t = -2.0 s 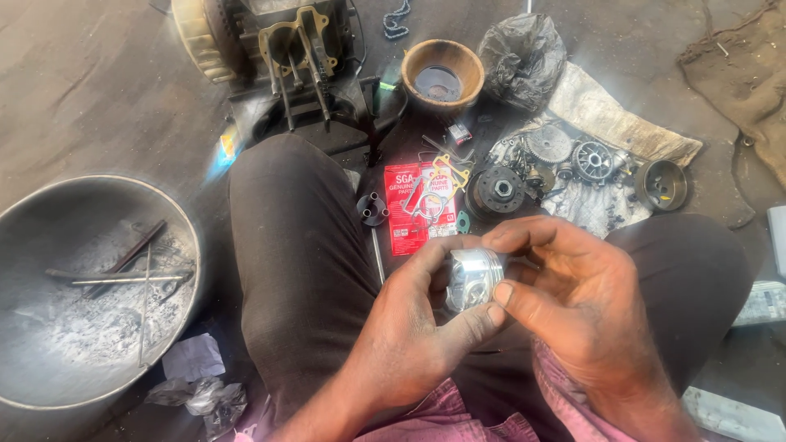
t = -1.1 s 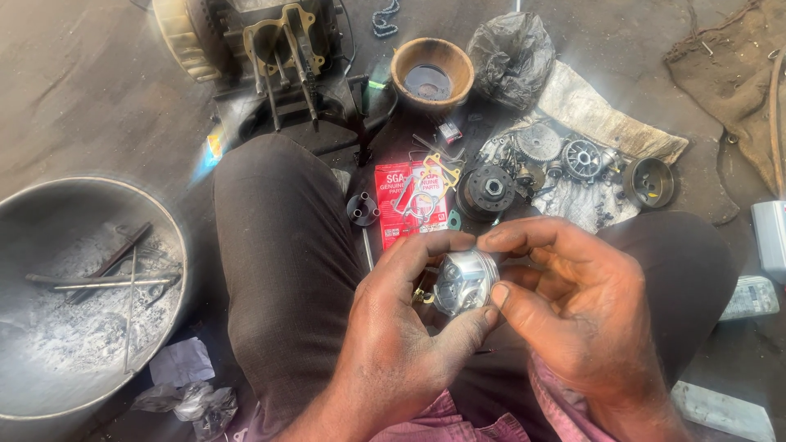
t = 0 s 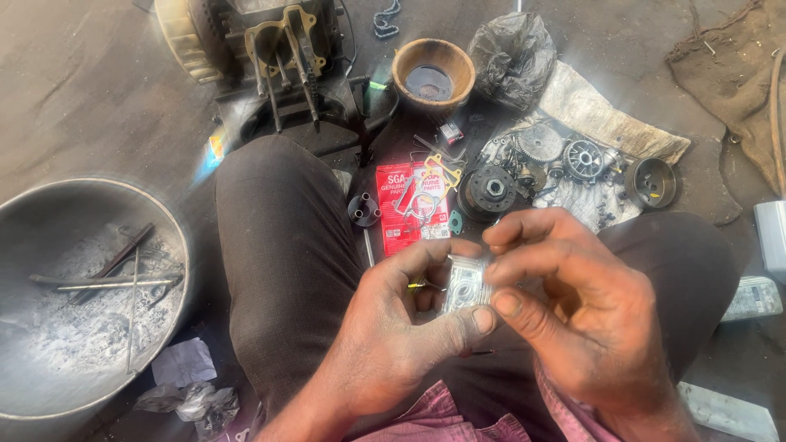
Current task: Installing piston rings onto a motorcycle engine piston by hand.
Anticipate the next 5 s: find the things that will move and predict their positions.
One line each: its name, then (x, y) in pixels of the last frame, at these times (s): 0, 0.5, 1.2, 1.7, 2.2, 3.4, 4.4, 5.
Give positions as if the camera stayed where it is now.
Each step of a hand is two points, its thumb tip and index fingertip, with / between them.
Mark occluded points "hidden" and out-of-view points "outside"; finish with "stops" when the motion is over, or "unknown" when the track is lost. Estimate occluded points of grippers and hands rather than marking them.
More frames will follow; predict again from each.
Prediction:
silver aluminium piston: (469, 287) (472, 292) (480, 300) (479, 298) (469, 284) (461, 282) (486, 298) (489, 305)
left hand: (492, 320)/(486, 264) (488, 331)/(495, 267) (495, 346)/(507, 275) (491, 339)/(502, 271) (495, 321)/(482, 247) (485, 321)/(468, 250) (498, 331)/(477, 254) (470, 338)/(476, 248)
right hand: (501, 298)/(497, 275) (500, 303)/(497, 287) (514, 328)/(499, 296) (511, 328)/(499, 291) (500, 303)/(506, 261) (501, 312)/(492, 254) (518, 338)/(502, 256) (493, 339)/(497, 263)

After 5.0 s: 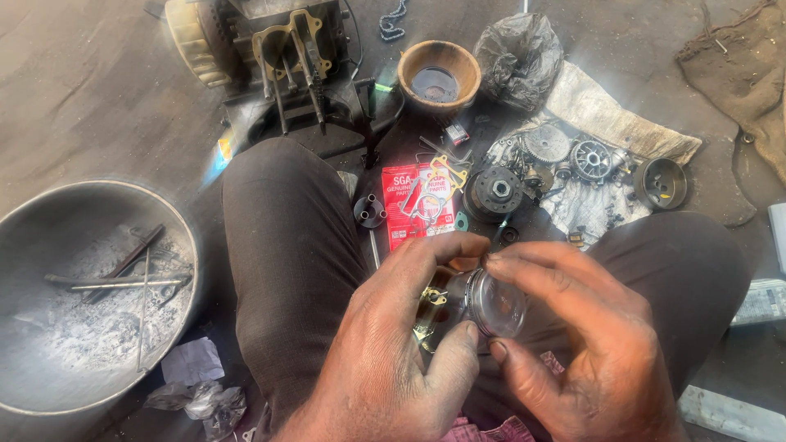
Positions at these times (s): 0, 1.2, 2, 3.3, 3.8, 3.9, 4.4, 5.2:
silver aluminium piston: (489, 303) (471, 308) (480, 296) (395, 211) (405, 205) (407, 197) (411, 190) (393, 229)
left hand: (468, 336)/(475, 245) (475, 321)/(477, 257) (464, 305)/(458, 243) (358, 198)/(394, 179) (376, 185)/(405, 183) (378, 179)/(409, 179) (381, 170)/(415, 170) (359, 213)/(397, 196)
right hand: (494, 338)/(498, 261) (484, 346)/(489, 272) (501, 338)/(502, 255) (486, 146)/(483, 144) (440, 220)/(441, 224) (435, 221)/(439, 226) (433, 221)/(436, 225) (459, 236)/(454, 233)

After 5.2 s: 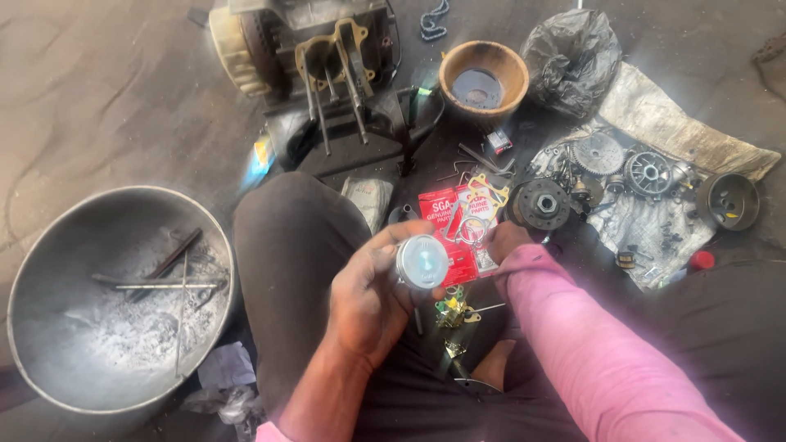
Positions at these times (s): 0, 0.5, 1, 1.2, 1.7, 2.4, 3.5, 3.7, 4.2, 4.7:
silver aluminium piston: (421, 263) (445, 283) (469, 290) (415, 320) (438, 315) (477, 297) (474, 287) (472, 284) (461, 284) (461, 292)
thin metal piston ring: hidden hidden hidden hidden hidden (547, 269) (509, 297) (508, 296) (518, 293) (534, 282)
left hand: (387, 245)/(427, 227) (430, 257)/(450, 254) (403, 282)/(422, 283) (419, 276)/(445, 285) (431, 261)/(458, 292) (447, 274)/(476, 253) (467, 298)/(467, 255) (468, 299)/(462, 252) (448, 295)/(449, 247) (434, 300)/(448, 250)
right hand: (491, 245)/(485, 242) (506, 210)/(504, 198) (492, 158)/(488, 155) (490, 291)/(492, 285) (504, 297)/(511, 285) (568, 286)/(583, 271) (510, 316)/(536, 304) (515, 315)/(538, 303) (532, 304)/(555, 296) (552, 293)/(581, 290)

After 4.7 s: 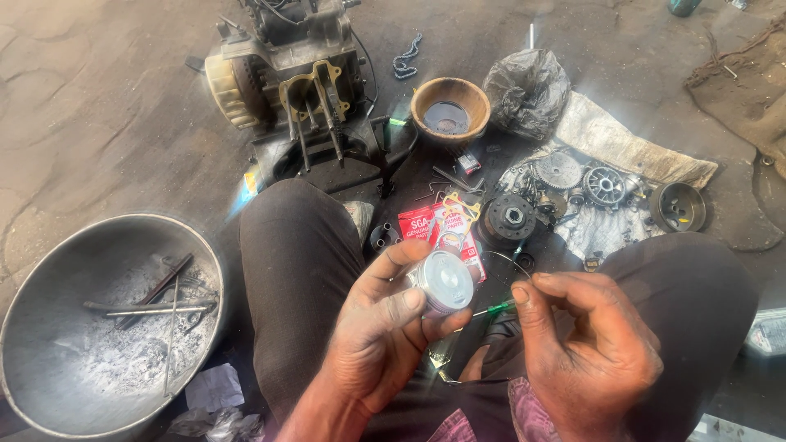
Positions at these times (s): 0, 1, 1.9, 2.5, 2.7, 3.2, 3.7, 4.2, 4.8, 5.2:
silver aluminium piston: (441, 284) (444, 273) (443, 275) (445, 277) (447, 279) (440, 283) (447, 286) (448, 288) (461, 306) (460, 306)
thin metal piston ring: (505, 275) (460, 287) (459, 281) (460, 281) (463, 283) (457, 286) (458, 284) (463, 288) (480, 304) (470, 306)
left hand: (417, 289)/(429, 250) (453, 297)/(440, 238) (455, 306)/(440, 245) (456, 306)/(443, 244) (453, 306)/(442, 249) (445, 298)/(438, 251) (424, 268)/(446, 247) (442, 298)/(447, 254) (469, 346)/(460, 269) (448, 315)/(462, 264)
right hand: (521, 284)/(544, 278) (465, 304)/(483, 294) (465, 306)/(479, 295) (466, 304)/(482, 296) (468, 307)/(485, 296) (457, 311)/(483, 285) (459, 316)/(480, 305) (469, 307)/(485, 311) (477, 318)/(505, 323) (467, 339)/(497, 340)

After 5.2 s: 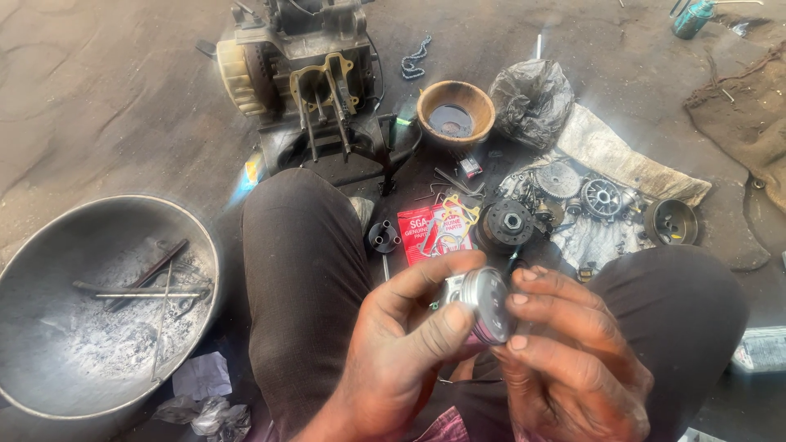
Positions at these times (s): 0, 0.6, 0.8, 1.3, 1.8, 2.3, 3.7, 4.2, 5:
silver aluminium piston: (479, 304) (465, 294) (467, 294) (469, 295) (460, 288) (457, 282) (448, 296) (448, 310) (461, 311)
thin metal piston ring: (489, 304) (471, 292) (473, 290) (477, 291) (467, 286) (462, 281) (458, 290) hidden hidden
left hand: (466, 313)/(478, 264) (447, 288)/(471, 261) (440, 277)/(476, 286) (431, 270)/(480, 298) (419, 257)/(471, 287) (435, 271)/(472, 271) (410, 249)/(473, 282) (414, 252)/(469, 311) (436, 268)/(479, 316)
right hand: (486, 337)/(518, 339) (470, 322)/(497, 318) (475, 323)/(504, 305) (478, 317)/(506, 314) (472, 318)/(494, 304) (466, 311)/(488, 303) (471, 304)/(487, 306) (473, 336)/(470, 273) (471, 335)/(475, 280)

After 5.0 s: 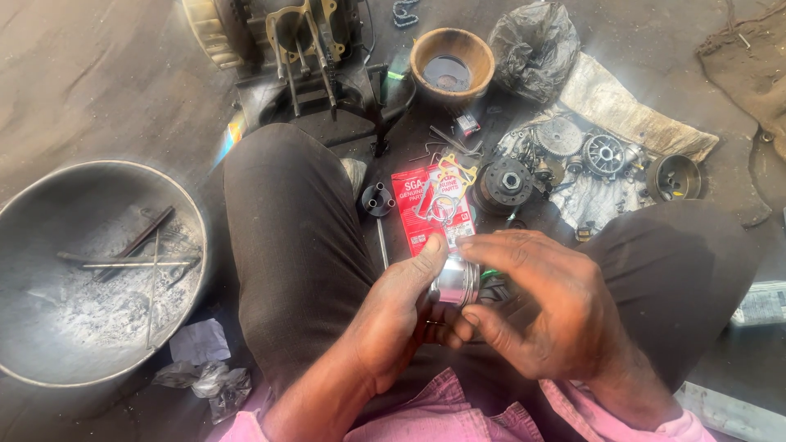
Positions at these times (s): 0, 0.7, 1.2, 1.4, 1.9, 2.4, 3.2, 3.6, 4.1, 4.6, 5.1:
silver aluminium piston: (454, 281) (454, 286) (452, 283) (452, 279) (460, 266) (460, 274) (465, 273) (459, 285) (452, 234) (458, 225) (456, 226)
left hand: (428, 237)/(474, 287) (436, 245)/(472, 277) (429, 240)/(469, 285) (422, 235)/(471, 283) (448, 274)/(456, 235) (450, 261)/(458, 247) (458, 280)/(459, 247) (443, 263)/(458, 263) (420, 220)/(456, 240) (432, 214)/(459, 212) (445, 219)/(456, 206)
right hand: (465, 307)/(470, 248) (455, 307)/(466, 259) (450, 308)/(466, 254) (448, 316)/(468, 243) (455, 303)/(470, 239) (458, 307)/(472, 242) (466, 312)/(472, 251) (460, 317)/(467, 260) (465, 281)/(473, 208) (457, 251)/(471, 190) (462, 250)/(464, 199)

